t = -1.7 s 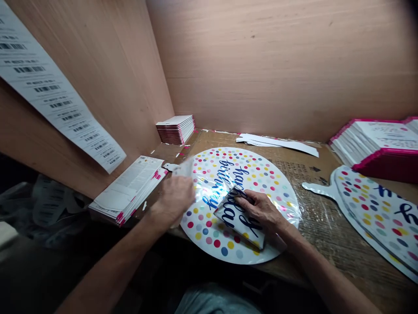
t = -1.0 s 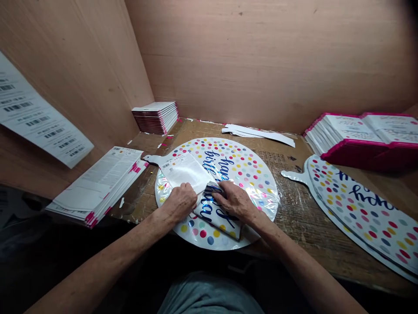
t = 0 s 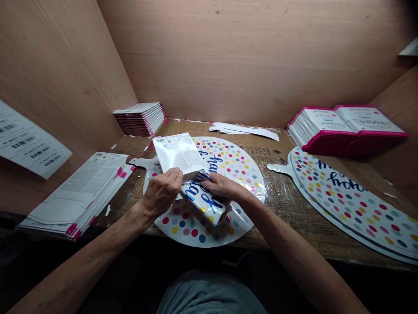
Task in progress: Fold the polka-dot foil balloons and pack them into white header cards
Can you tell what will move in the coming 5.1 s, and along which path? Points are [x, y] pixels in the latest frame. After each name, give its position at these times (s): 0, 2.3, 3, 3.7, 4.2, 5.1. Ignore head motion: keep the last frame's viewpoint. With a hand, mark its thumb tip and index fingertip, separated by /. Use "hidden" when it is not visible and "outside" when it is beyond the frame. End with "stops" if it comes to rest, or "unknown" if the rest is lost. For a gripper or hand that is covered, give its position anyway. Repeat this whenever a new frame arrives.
white header card sleeve: [178, 155] [194, 176] [214, 197] [216, 199] [220, 201] [223, 203]
left hand: [178, 179]/[182, 178] [180, 180]/[208, 179] [216, 199]/[217, 187] [216, 210]/[222, 196] [219, 212]/[227, 200] [223, 243]/[222, 238]

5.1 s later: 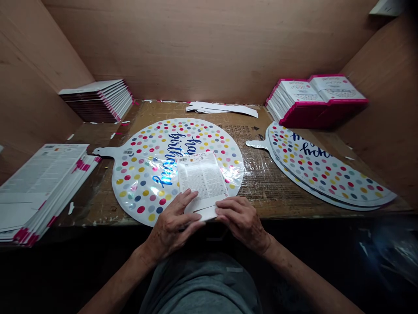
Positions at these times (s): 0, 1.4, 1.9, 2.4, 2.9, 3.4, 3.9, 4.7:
white header card sleeve: [202, 185] [120, 120] [92, 86] stops
polka-dot foil balloon: [175, 164] [175, 164] [174, 160] [175, 167] [179, 170] [177, 181] [188, 178] [193, 165]
left hand: [200, 222]/[200, 218] [84, 123]/[91, 135] [103, 156]/[100, 167] [114, 182]/[116, 191] [117, 166]/[120, 165] [145, 208]/[150, 213] [169, 222]/[178, 219] [201, 205]/[191, 183]
right hand: [217, 214]/[216, 211] [132, 220]/[131, 218] [119, 163]/[125, 166] [109, 165]/[111, 165] [126, 158]/[126, 163] [160, 142]/[164, 147] [168, 139]/[172, 145] [207, 154]/[205, 143]

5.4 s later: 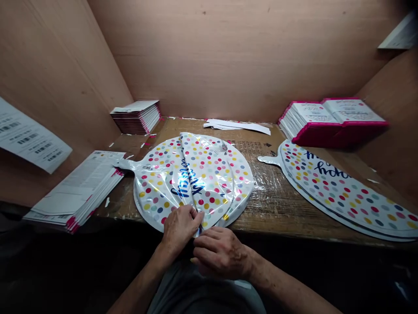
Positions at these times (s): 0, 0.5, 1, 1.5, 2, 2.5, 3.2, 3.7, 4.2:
polka-dot foil balloon: [208, 179] [209, 178] [207, 176] [202, 182] [210, 184] [216, 183] [201, 151] [201, 155] [248, 123]
left hand: [199, 213]/[194, 223] [204, 205]/[195, 215] [198, 186]/[184, 189] [219, 170]/[211, 157] [196, 175]/[196, 167] [199, 179]/[204, 174] [188, 163]/[182, 157] [192, 169]/[186, 159] [201, 173]/[187, 158]
right hand: [192, 258]/[195, 258] [191, 245]/[183, 238] [225, 207]/[225, 204] [235, 182]/[224, 174] [236, 170]/[230, 171] [241, 168]/[230, 170] [227, 143]/[232, 152] [215, 163]/[208, 156] [257, 121]/[255, 126]

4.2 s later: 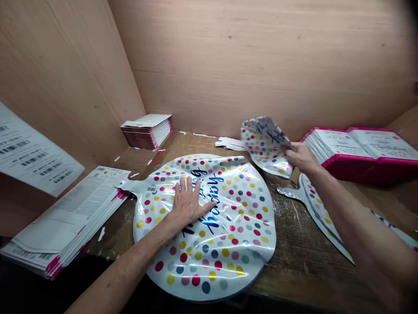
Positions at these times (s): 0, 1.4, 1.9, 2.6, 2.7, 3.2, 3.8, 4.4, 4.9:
polka-dot foil balloon: [266, 146] [190, 199] [188, 206] [202, 203] [202, 203] [202, 225] [194, 239] [212, 232] [238, 215]
white header card sleeve: [69, 212] [69, 212] [69, 212] [69, 212] [69, 212] [69, 212] [69, 212] [74, 213] [174, 215]
left hand: [214, 202]/[198, 180] [172, 210]/[168, 199] [163, 201]/[163, 194] [189, 203]/[186, 194] [191, 205]/[188, 195] [192, 200]/[190, 191] [193, 206]/[190, 199] [100, 212]/[93, 221] [187, 212]/[179, 220]
right hand: [283, 148]/[279, 153] [195, 188]/[203, 197] [187, 218]/[181, 211] [215, 199]/[220, 203] [210, 197]/[215, 191] [194, 210]/[197, 197] [187, 217]/[195, 218] [208, 211]/[213, 215] [234, 196]/[234, 200]

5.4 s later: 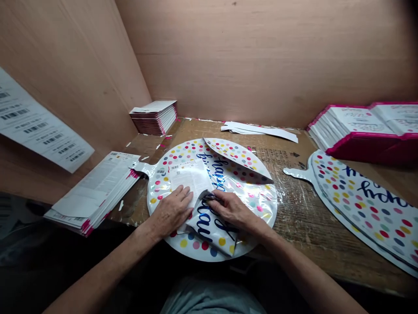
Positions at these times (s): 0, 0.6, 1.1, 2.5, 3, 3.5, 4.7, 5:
polka-dot foil balloon: [213, 224] [211, 220] [211, 209] [211, 232] hidden hidden hidden hidden
white header card sleeve: [189, 183] [184, 175] [187, 164] [200, 176] [203, 182] [233, 213] [242, 219] [239, 215]
left hand: [190, 207]/[195, 197] [189, 208]/[188, 203] [191, 189]/[192, 194] [184, 181]/[222, 182] [191, 180]/[214, 184] [238, 207]/[240, 191] [239, 219]/[242, 200] [233, 214]/[242, 199]
right hand: [210, 201]/[210, 205] [210, 199]/[211, 184] [207, 182]/[212, 191] [213, 224]/[202, 207] [205, 232]/[194, 217] [245, 246]/[239, 242] [236, 243]/[234, 238] [231, 234]/[232, 231]

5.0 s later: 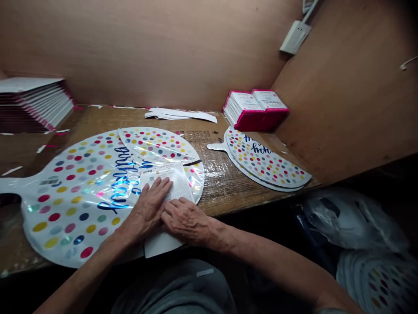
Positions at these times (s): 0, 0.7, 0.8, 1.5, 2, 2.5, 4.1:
white header card sleeve: [165, 201] [162, 197] [160, 198] [164, 186] [121, 168] outside outside
polka-dot foil balloon: [114, 181] [114, 181] [114, 181] [114, 181] [114, 181] [114, 181] [119, 193]
left hand: [165, 202]/[172, 185] [169, 247]/[167, 224] [166, 251]/[165, 230] [155, 206]/[150, 205] [104, 195]/[111, 199] outside [160, 186]/[149, 168]
right hand: [161, 222]/[163, 218] [182, 233]/[174, 223] [179, 235]/[174, 222] [185, 215]/[177, 210] [121, 203]/[124, 204] [78, 257]/[83, 255] [7, 196]/[28, 198]

